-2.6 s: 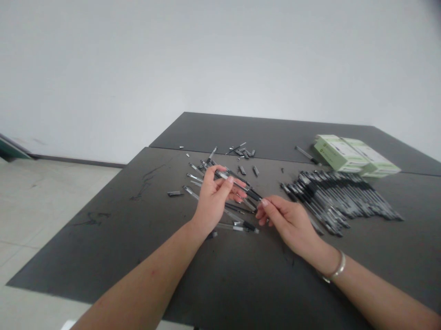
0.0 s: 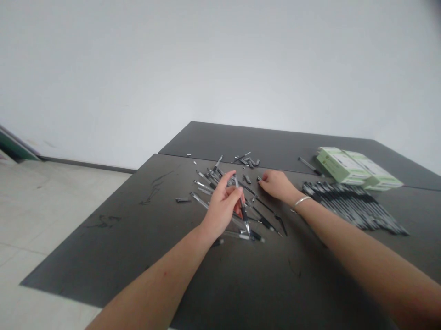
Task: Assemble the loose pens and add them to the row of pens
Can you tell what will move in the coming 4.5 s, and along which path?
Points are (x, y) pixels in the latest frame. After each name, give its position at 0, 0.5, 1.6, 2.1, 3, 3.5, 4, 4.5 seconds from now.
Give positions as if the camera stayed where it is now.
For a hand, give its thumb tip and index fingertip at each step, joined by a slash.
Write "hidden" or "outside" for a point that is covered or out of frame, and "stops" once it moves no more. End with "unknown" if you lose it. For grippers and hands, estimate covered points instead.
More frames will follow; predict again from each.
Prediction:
clear pen with black grip: (242, 204) (251, 223) (248, 205) (238, 186) (239, 186) (242, 187) (245, 188) (257, 191)
clear pen cap with black clip: (259, 180) (270, 188) (273, 191) (272, 195) (271, 196) (268, 198) (269, 200) (283, 198)
left hand: (243, 188)/(237, 173) (258, 202)/(256, 184) (245, 187)/(237, 175) (232, 179)/(219, 174) (231, 178)/(219, 173) (234, 180)/(224, 175) (238, 183)/(226, 178) (240, 182)/(235, 182)
right hand: (261, 181)/(263, 184) (269, 186)/(269, 193) (269, 196)/(267, 196) (267, 200)/(266, 195) (265, 199)/(265, 197) (261, 202)/(264, 200) (259, 203)/(265, 203) (266, 197)/(266, 193)

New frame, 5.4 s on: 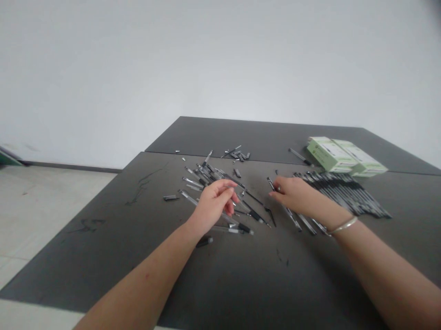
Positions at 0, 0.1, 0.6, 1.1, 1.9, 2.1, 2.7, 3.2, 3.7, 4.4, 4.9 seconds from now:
clear pen barrel with black grip: (229, 219) (229, 219) (229, 219) (229, 219) (232, 217) (230, 197) (223, 187) (222, 186) (218, 185) (216, 182) (215, 182)
thin black ink refill: hidden hidden hidden hidden hidden (228, 209) (228, 209) (230, 211) (242, 207) (250, 219) (251, 220)
left hand: (235, 190)/(237, 186) (234, 189)/(237, 186) (231, 186)/(233, 183) (229, 184)/(230, 181) (225, 182)/(226, 179) (216, 175)/(215, 173) (221, 173)/(222, 181) (223, 174)/(223, 183) (219, 173)/(219, 182) (215, 172)/(216, 180) (214, 171)/(216, 180)
right hand: (272, 192)/(277, 194) (274, 194)/(278, 194) (282, 197)/(283, 195) (274, 194)/(275, 195) (245, 223)/(244, 226) (248, 213)/(247, 217) (246, 205)/(241, 207) (243, 215)/(242, 217) (250, 219)/(248, 220) (264, 238)/(261, 240) (266, 239)/(260, 241)

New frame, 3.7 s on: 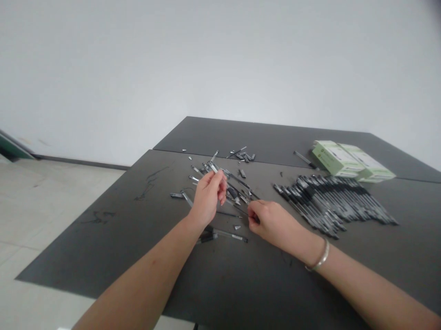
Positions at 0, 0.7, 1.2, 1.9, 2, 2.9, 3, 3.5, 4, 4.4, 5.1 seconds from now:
clear pen barrel with black grip: (225, 183) (223, 180) (222, 180) (223, 180) (223, 180) (223, 180) (224, 180) (229, 183) (238, 191) (235, 189) (234, 188)
thin black ink refill: (247, 206) (255, 218) (255, 218) (255, 221) (255, 221) (256, 221) (257, 223) (267, 232) (259, 217) (249, 205) (239, 193)
left hand: (226, 171)/(226, 181) (222, 170)/(223, 179) (221, 170)/(222, 178) (222, 169)/(223, 178) (222, 169)/(223, 179) (223, 170)/(224, 180) (224, 170)/(223, 179) (231, 174)/(231, 183) (239, 181)/(239, 189) (234, 178)/(235, 187) (231, 176)/(231, 184)
right hand: (255, 218)/(252, 220) (267, 237)/(264, 239) (269, 238)/(264, 240) (268, 240)/(263, 243) (269, 240)/(264, 242) (269, 241)/(264, 243) (269, 240)/(264, 243) (265, 238)/(258, 239) (255, 221)/(254, 211) (258, 211)/(253, 208) (257, 196)/(251, 201)

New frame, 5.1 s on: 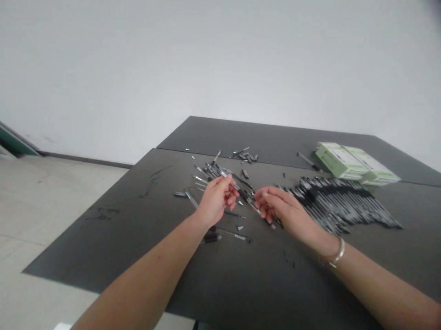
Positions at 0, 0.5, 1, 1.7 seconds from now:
small silver pen tip: hidden (239, 204) (254, 198) (263, 202)
right hand: (261, 196)/(254, 201) (241, 203)/(245, 204) (252, 203)/(252, 205) (262, 207)/(262, 202)

